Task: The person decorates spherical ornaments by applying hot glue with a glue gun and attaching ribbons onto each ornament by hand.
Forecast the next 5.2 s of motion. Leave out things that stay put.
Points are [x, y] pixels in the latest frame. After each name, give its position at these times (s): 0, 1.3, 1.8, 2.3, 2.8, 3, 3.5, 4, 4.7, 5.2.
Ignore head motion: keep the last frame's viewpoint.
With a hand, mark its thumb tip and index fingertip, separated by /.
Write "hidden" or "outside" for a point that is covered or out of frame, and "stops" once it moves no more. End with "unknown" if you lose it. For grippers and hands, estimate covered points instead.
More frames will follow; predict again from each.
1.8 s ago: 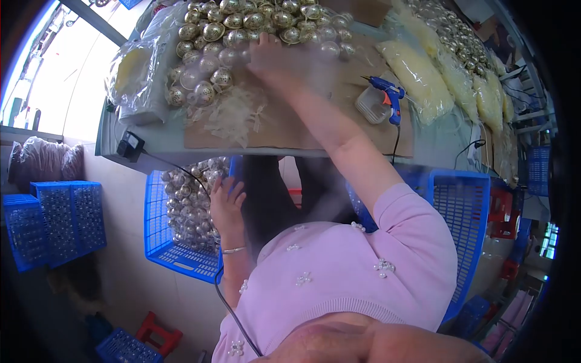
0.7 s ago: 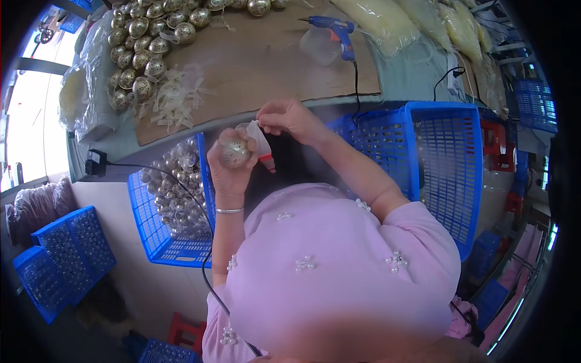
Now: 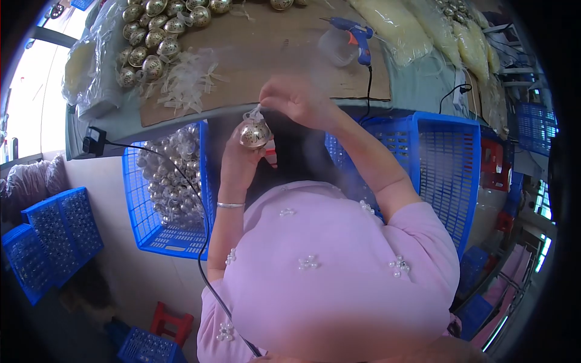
blue hot glue gun: [357, 34] [357, 34] [356, 31] [318, 85] [272, 125] [274, 122] [340, 51] [359, 35] stops
gold ball ornament: [254, 134] [258, 130] [242, 130] [234, 134] [229, 135] [230, 133] [219, 134] [216, 142] [216, 146] [239, 116]
sheer ribbon bow: hidden hidden hidden hidden hidden hidden hidden hidden [227, 44] [255, 112]
left hand: [250, 134]/[255, 120] [255, 119]/[229, 100] [250, 121]/[215, 100] [213, 120]/[201, 108] [197, 121]/[197, 107] [198, 121]/[198, 105] [187, 127]/[185, 109] [185, 137]/[185, 121] [187, 139]/[185, 122] [205, 114]/[204, 92]
right hand: [263, 104]/[265, 99] [265, 129]/[267, 123] [360, 50]/[369, 50] [305, 112]/[302, 105] [272, 144]/[272, 142] [272, 141]/[274, 142] [343, 68]/[341, 66] [269, 34]/[270, 30] [226, 31]/[228, 28] [261, 99]/[261, 99]

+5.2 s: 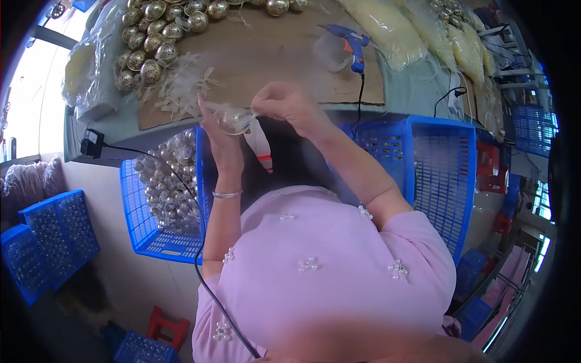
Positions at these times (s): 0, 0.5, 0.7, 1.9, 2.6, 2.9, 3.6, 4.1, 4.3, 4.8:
gold ball ornament: [234, 121] [248, 125] [247, 129] hidden hidden hidden hidden hidden hidden hidden
gold ball ornament: hidden hidden hidden [237, 114] [230, 135] [254, 146] [249, 139] [255, 137] [262, 131] [242, 133]
left hand: [200, 118]/[200, 96] [237, 112]/[217, 96] [231, 114]/[212, 97] [225, 98]/[235, 93] [212, 127]/[224, 117] [243, 137]/[252, 125] [244, 135]/[238, 115] [244, 123]/[229, 101] [259, 117]/[240, 97] [249, 122]/[216, 99]
right hand: [255, 104]/[255, 104] [252, 109]/[255, 109] [250, 114]/[253, 114] [250, 128]/[249, 103] [268, 116]/[262, 114] [259, 104]/[255, 99] [258, 125]/[260, 120] [264, 129]/[264, 124] [272, 131]/[267, 124] [351, 60]/[360, 60]

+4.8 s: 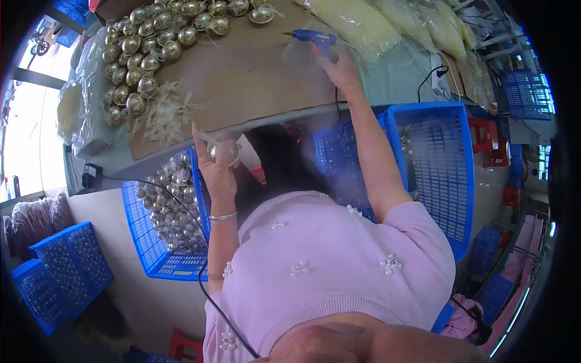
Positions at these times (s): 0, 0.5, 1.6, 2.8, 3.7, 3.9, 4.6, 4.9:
blue hot glue gun: [316, 40] [287, 95] [278, 95] [314, 41] stops
gold ball ornament: [223, 152] [212, 158] [212, 155] [202, 159] [222, 157] [220, 168] hidden hidden
gold ball ornament: hidden hidden hidden hidden hidden hidden [218, 32] [230, 124]
sheer ribbon bow: hidden hidden hidden [206, 117] [216, 152] [215, 160] hidden hidden
left hand: [227, 141]/[196, 123] [184, 148]/[186, 132] [180, 148]/[196, 128] [169, 160]/[186, 135] [202, 143]/[201, 125] [198, 155]/[199, 137] [182, 163]/[188, 148] [218, 121]/[226, 107]
right hand: [322, 62]/[332, 59] [281, 118]/[277, 112] [286, 113]/[284, 109] [208, 107]/[214, 103] [219, 140]/[224, 139] [218, 145]/[223, 141] [213, 43]/[222, 26] [233, 135]/[231, 113]

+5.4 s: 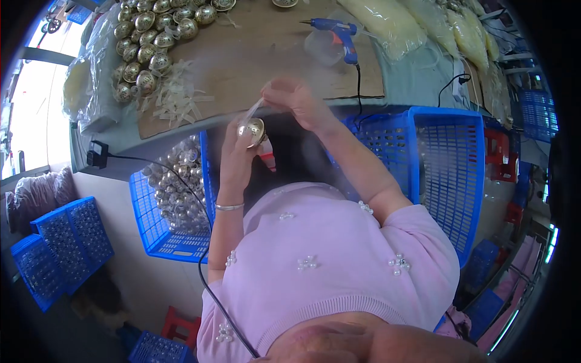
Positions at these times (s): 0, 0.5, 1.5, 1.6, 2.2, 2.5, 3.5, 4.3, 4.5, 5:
blue hot glue gun: [340, 31] [340, 31] [340, 31] [340, 31] [305, 83] [263, 122] [329, 36] [339, 28] stops
gold ball ornament: [251, 132] [253, 144] [248, 130] [240, 131] [219, 139] [218, 136] [206, 141] [198, 160] [201, 153] [208, 154]
sheer ribbon bow: hidden hidden hidden hidden hidden hidden hidden [187, 50] [209, 49] [245, 55]
left hand: [246, 127]/[249, 118] [242, 139]/[248, 130] [250, 122]/[217, 102] [244, 121]/[209, 102] [190, 128]/[190, 114] [187, 127]/[191, 112] [174, 139]/[178, 119] [169, 158]/[173, 140] [171, 149]/[176, 132] [182, 152]/[186, 134]
right hand: [266, 92]/[266, 92] [256, 109]/[255, 112] [297, 92]/[298, 86] [342, 51]/[352, 46] [298, 111]/[293, 106] [261, 143]/[263, 142] [331, 48]/[330, 49] [191, 50]/[192, 46] [214, 45]/[214, 39] [251, 51]/[252, 44]

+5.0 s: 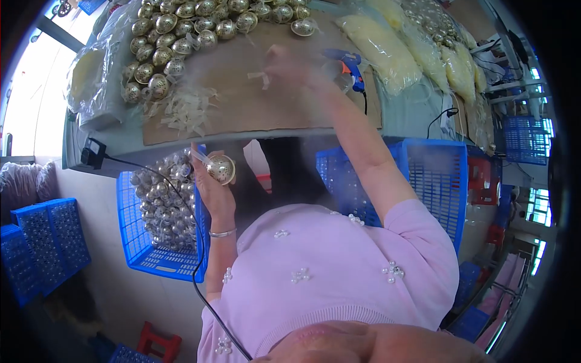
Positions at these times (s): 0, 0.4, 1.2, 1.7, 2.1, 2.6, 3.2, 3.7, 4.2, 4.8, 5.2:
gold ball ornament: [220, 169] [223, 168] [261, 124] [269, 130] [220, 169] hidden hidden hidden hidden hidden hidden
gold ball ornament: [303, 27] [303, 27] [303, 27] [303, 27] [303, 27] [303, 27] [294, 23] [257, 140] [254, 159] stops
sheer ribbon bow: [261, 77] [261, 85] [267, 115] [273, 123] [219, 161] hidden hidden hidden hidden hidden hidden
left hand: [195, 163]/[197, 146] [197, 160]/[199, 142] [245, 116]/[236, 90] [257, 116]/[242, 96] [203, 165]/[211, 152] [192, 171]/[200, 175] [222, 151]/[237, 153] [254, 136]/[259, 124] [246, 149]/[253, 141] [246, 153]/[242, 131] [252, 156]/[236, 131]
right hand: [269, 74]/[269, 67] [252, 71]/[250, 67] [270, 111]/[274, 112] [278, 119]/[284, 120] [260, 147]/[260, 148] [290, 93]/[290, 98] [296, 31]/[292, 12] [277, 137]/[268, 117] [279, 120]/[278, 120] [269, 150]/[269, 146] [269, 157]/[269, 152]

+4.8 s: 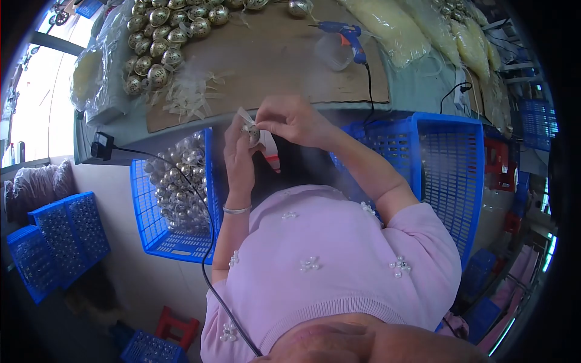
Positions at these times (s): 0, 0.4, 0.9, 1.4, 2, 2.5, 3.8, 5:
blue hot glue gun: [348, 34] [348, 34] [348, 34] [358, 38] [285, 109] [268, 121] [351, 35] [351, 35]
gold ball ornament: [251, 134] [256, 134] [219, 137] [236, 137] [219, 132] [220, 129] [203, 151] [242, 130]
left hand: [242, 132]/[238, 110] [248, 134]/[232, 111] [234, 126]/[204, 106] [235, 126]/[204, 110] [192, 124]/[198, 108] [192, 122]/[200, 105] [182, 153]/[189, 134] [230, 118]/[223, 98]
right hand: [261, 126]/[261, 122] [265, 134]/[264, 128] [369, 46]/[379, 46] [364, 43]/[364, 47] [285, 134]/[281, 129] [270, 139]/[270, 140] [221, 81]/[222, 76] [252, 122]/[257, 123]

